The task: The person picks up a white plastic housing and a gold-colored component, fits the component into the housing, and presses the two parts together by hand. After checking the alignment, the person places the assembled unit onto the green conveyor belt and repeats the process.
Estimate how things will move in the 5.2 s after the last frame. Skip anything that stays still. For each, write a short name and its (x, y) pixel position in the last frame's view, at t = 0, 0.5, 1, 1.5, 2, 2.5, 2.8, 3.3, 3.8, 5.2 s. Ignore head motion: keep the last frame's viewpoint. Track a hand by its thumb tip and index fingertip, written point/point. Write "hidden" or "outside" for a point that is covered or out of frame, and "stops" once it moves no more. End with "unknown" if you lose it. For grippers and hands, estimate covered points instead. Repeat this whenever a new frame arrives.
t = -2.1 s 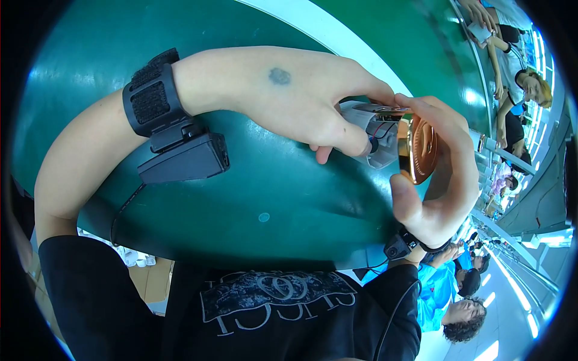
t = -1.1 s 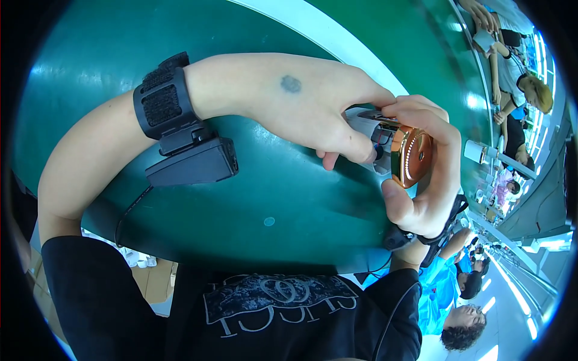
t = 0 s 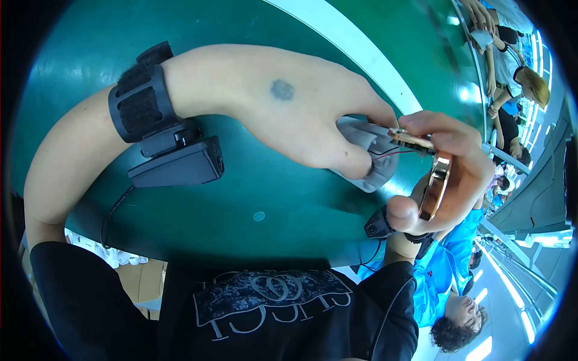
white ribbed plastic housing: (370, 152) (374, 164) (362, 156) (353, 155) (346, 152) (366, 162) (364, 160) (362, 156) (369, 162) (369, 161)
gold cap component: (434, 180) (415, 175) (403, 185) (392, 193) (384, 188) (414, 217) (406, 199) (395, 194) (415, 196) (403, 192)
left hand: (346, 163)/(370, 140) (383, 161)/(373, 148) (371, 171)/(368, 149) (361, 173)/(368, 149) (339, 177)/(367, 144) (349, 180)/(369, 145) (348, 180)/(366, 145) (354, 185)/(367, 149) (348, 179)/(364, 149) (363, 180)/(353, 154)
right hand: (368, 213)/(430, 131) (341, 226)/(415, 132) (331, 226)/(403, 139) (325, 220)/(391, 146) (332, 192)/(379, 142) (341, 198)/(409, 158) (336, 191)/(400, 146) (329, 192)/(388, 146) (333, 200)/(393, 149) (330, 195)/(392, 146)

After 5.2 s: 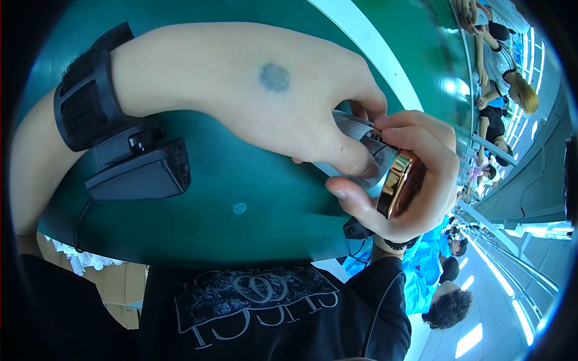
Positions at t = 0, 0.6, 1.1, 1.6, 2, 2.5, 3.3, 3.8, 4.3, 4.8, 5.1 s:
white ribbed plastic housing: (361, 147) (343, 147) (344, 139) (427, 67) (445, 93) stops
gold cap component: (400, 181) (380, 183) (359, 149) (444, 69) (463, 96) (463, 96) (463, 96) (463, 96) (463, 96) (463, 96) hidden
white ribbed plastic housing: hidden hidden hidden outside outside (390, 106) (374, 136) (346, 140) (348, 153) stops
gold cap component: hidden hidden hidden outside outside (433, 124) (439, 136) (407, 158) (402, 169) (408, 176) (405, 179)
left hand: (358, 168)/(344, 139) (354, 184)/(343, 147) (339, 179)/(328, 133) (361, 4)/outside (397, 15)/outside (369, 133)/(393, 67) (376, 147)/(374, 127) (332, 171)/(364, 116) (325, 182)/(363, 135) (331, 181)/(369, 135) (331, 177)/(369, 134)
right hand: (319, 185)/(392, 130) (306, 197)/(372, 127) (304, 166)/(347, 103) (410, 62)/(437, 55) (460, 67)/(482, 56) (419, 83)/(410, 79) (445, 138)/(415, 95) (379, 176)/(391, 112) (336, 204)/(398, 122) (329, 216)/(419, 135) (323, 223)/(417, 141)

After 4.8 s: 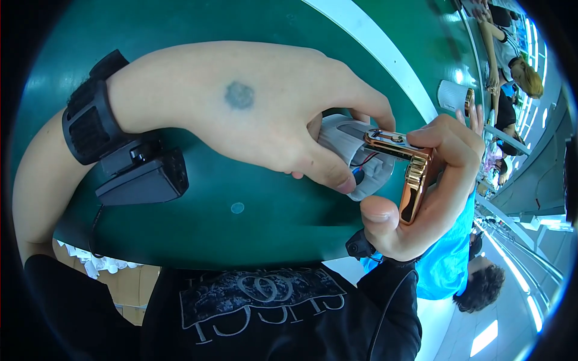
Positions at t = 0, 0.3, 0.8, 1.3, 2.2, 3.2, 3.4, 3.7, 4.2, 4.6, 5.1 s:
white ribbed plastic housing: (356, 153) (354, 153) (358, 152) (383, 138) (379, 149) (380, 149) (374, 147) (367, 148) (362, 154) (372, 153) (379, 151)
gold cap component: (415, 179) (412, 181) (407, 180) (428, 166) (424, 190) (441, 195) (428, 184) (414, 185) (413, 195) (424, 189) (423, 185)
left hand: (334, 184)/(374, 132) (335, 180)/(374, 131) (337, 177)/(375, 130) (371, 173)/(395, 125) (344, 179)/(379, 135) (349, 179)/(381, 135) (349, 170)/(368, 137) (338, 162)/(358, 141) (339, 175)/(363, 139) (346, 186)/(372, 134) (349, 188)/(377, 136)
right hand: (331, 223)/(428, 129) (325, 231)/(425, 136) (314, 224)/(423, 134) (337, 196)/(429, 123) (346, 198)/(431, 146) (350, 213)/(438, 153) (338, 212)/(431, 143) (332, 206)/(424, 140) (323, 223)/(412, 150) (326, 220)/(426, 142) (334, 245)/(419, 140)

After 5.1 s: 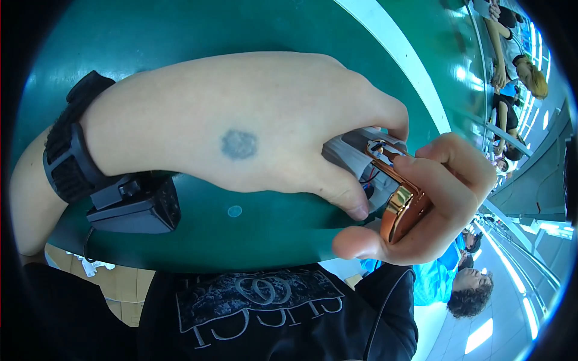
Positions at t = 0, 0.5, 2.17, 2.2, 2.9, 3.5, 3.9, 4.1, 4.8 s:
white ribbed plastic housing: (361, 164) (363, 168) (416, 87) (433, 82) (481, 97) (544, 133) (544, 133) (544, 133) hidden
gold cap component: (404, 208) (413, 217) hidden hidden hidden (555, 146) (555, 146) hidden hidden
white ribbed plastic housing: hidden hidden (469, 15) (469, 15) (475, 50) (398, 163) (430, 316) (423, 319) (391, 273)
gold cap component: hidden hidden (492, 11) (492, 11) (503, 55) (524, 203) hidden hidden outside
left hand: (329, 201)/(363, 145) (331, 206)/(360, 145) (365, 111)/(372, 36) (370, 84)/(374, 13) (444, 56)/(457, 25) (370, 165)/(399, 89) (407, 280)/(432, 209) (380, 299)/(442, 223) (337, 272)/(411, 198)
right hand: (309, 260)/(404, 157) (331, 272)/(421, 169) (385, 89)/(412, 87) (417, 78)/(439, 80) (513, 76)/(491, 52) (525, 160)/(458, 71) outside/(460, 292) (385, 357)/(439, 295) (376, 353)/(431, 279)

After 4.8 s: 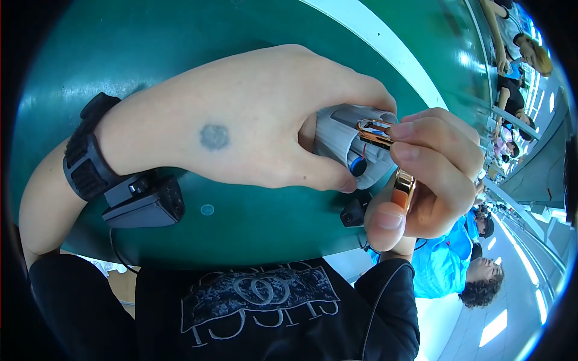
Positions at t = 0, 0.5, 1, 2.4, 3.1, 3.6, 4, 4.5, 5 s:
white ribbed plastic housing: (352, 144) (335, 157) (335, 166) (323, 180) (336, 173) (346, 166) (331, 174) (341, 174) (338, 172)
gold cap component: (402, 185) (355, 204) (358, 212) (351, 272) (378, 213) (379, 194) (375, 202) (378, 204) (371, 196)
left hand: (324, 180)/(376, 119) (311, 183)/(358, 137) (309, 189)/(357, 150) (316, 211)/(340, 175) (329, 202)/(349, 156) (345, 193)/(367, 144) (342, 198)/(360, 149) (343, 202)/(357, 155) (341, 197)/(346, 153)
right hand: (363, 237)/(391, 151) (339, 237)/(377, 165) (348, 246)/(383, 179) (315, 247)/(386, 204) (335, 266)/(403, 170) (324, 250)/(405, 152) (320, 255)/(402, 162) (324, 257)/(410, 161) (319, 243)/(404, 153)

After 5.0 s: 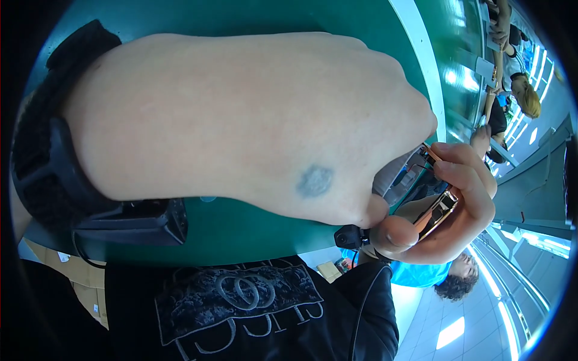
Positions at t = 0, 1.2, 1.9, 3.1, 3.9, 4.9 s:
white ribbed plastic housing: (397, 176) (434, 145) (406, 117) (432, 126) (431, 129) (417, 61)
gold cap component: (438, 211) (442, 165) (429, 139) (454, 165) (449, 159) (439, 91)
left hand: (369, 200)/(381, 150) (389, 176)/(383, 130) (403, 174)/(391, 119) (380, 150)/(446, 80) (407, 181)/(463, 99) (460, 17)/(426, 58)
right hand: (352, 256)/(444, 164) (342, 165)/(468, 89) (359, 128)/(461, 64) (491, 188)/(454, 72) (393, 173)/(452, 91) (511, 81)/(472, 12)

